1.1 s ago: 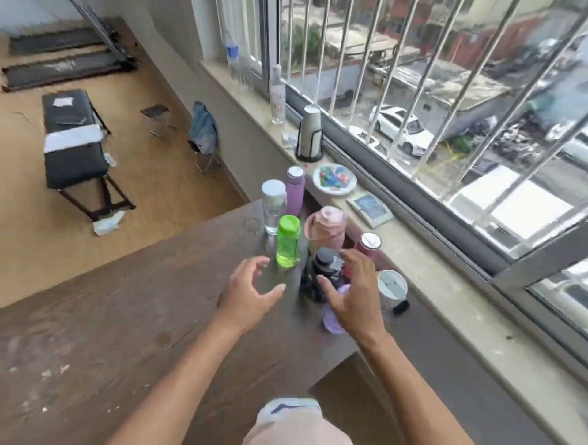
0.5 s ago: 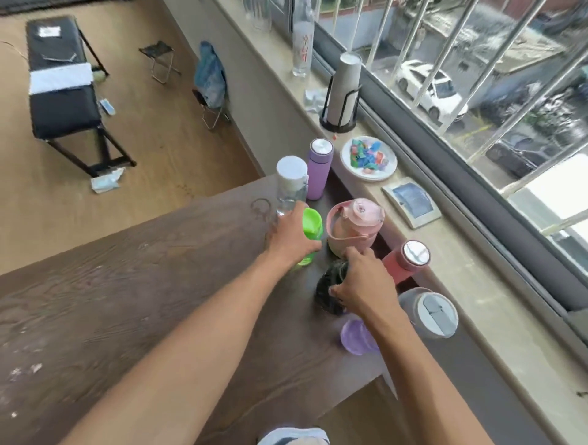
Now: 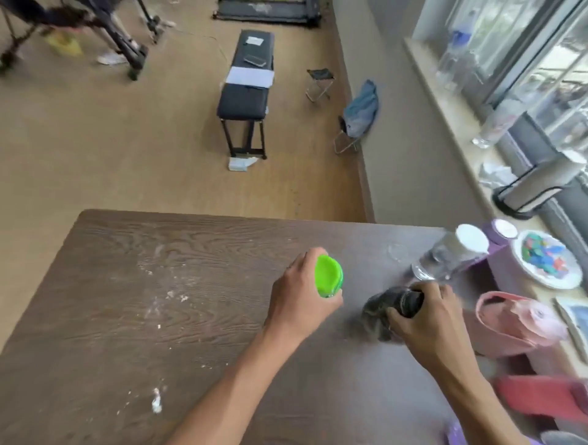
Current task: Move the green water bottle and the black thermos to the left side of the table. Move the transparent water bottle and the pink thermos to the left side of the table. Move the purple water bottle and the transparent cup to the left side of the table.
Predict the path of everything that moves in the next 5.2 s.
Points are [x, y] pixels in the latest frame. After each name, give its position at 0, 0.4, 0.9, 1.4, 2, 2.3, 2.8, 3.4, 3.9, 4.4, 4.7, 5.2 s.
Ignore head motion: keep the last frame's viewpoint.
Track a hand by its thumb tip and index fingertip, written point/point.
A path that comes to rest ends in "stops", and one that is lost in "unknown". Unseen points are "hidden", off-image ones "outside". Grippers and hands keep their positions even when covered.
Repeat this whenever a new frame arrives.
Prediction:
green water bottle: [325, 278] [69, 282] [46, 282] [54, 287] stops
black thermos jug: [390, 312] [136, 228] [78, 234] [82, 228] stops
transparent water bottle with white lid: [449, 254] [449, 254] [449, 254] [449, 254] [464, 252] [447, 257] [249, 270] outside outside stops
light pink thermos jug with handle: [511, 325] [511, 325] [511, 325] [511, 325] [506, 323] [500, 321] [319, 268] [10, 377] [23, 358] stops
translucent purple water bottle: [464, 436] [464, 436] [464, 436] [464, 436] [464, 436] [464, 436] [464, 436] [464, 436] [464, 436] [464, 436] outside [365, 348]
transparent cup with gray lid: [562, 439] [562, 439] [562, 439] [562, 439] [562, 439] [562, 439] hidden hidden hidden hidden outside [444, 390]
left hand: [340, 293]/[325, 258] [90, 286]/[49, 263] [61, 284]/[8, 262] [109, 261]/[73, 244] [479, 270]/[499, 234] [466, 264]/[477, 239] [261, 288]/[255, 252] outside outside outside/[498, 399] outside [388, 373]/[384, 334]
right hand: [389, 315]/[408, 296] [133, 230]/[136, 202] [56, 231]/[60, 205] [153, 226]/[159, 191] [508, 299]/[541, 285] [510, 324]/[530, 303] [317, 290]/[328, 251] [4, 387]/outside [72, 356]/[56, 309] [545, 403]/[567, 377] outside [436, 424]/[453, 378]

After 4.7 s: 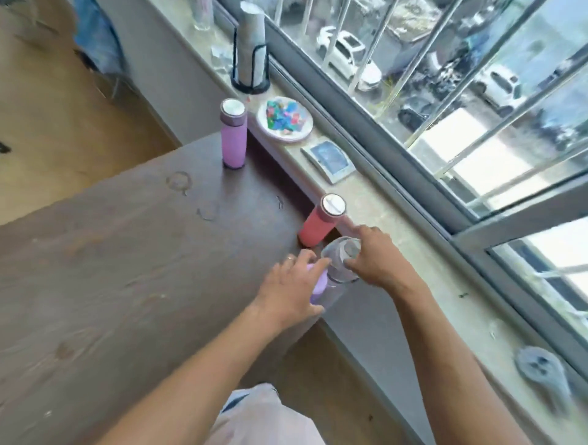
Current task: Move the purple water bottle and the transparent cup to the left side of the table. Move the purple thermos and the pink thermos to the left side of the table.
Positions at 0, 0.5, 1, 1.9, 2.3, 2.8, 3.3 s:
translucent purple water bottle: [317, 283] [146, 300] outside outside stops
transparent cup with gray lid: [343, 259] [241, 278] outside outside stops
purple thermos with silver cap: [233, 134] [233, 134] [233, 134] [233, 134] [233, 134] [224, 157] outside
coral pink thermos with silver cap: [322, 220] [322, 220] [322, 220] [322, 220] [322, 220] [316, 224] [177, 278]
left hand: [324, 308]/[326, 259] [145, 314]/[121, 283] outside [5, 244]/outside [254, 155]/[250, 112] [226, 144]/[219, 120] outside
right hand: [344, 260]/[350, 234] [226, 313]/[232, 266] outside [35, 239]/[28, 182] [302, 207]/[321, 177] [310, 225]/[317, 203] [153, 309]/[158, 288]

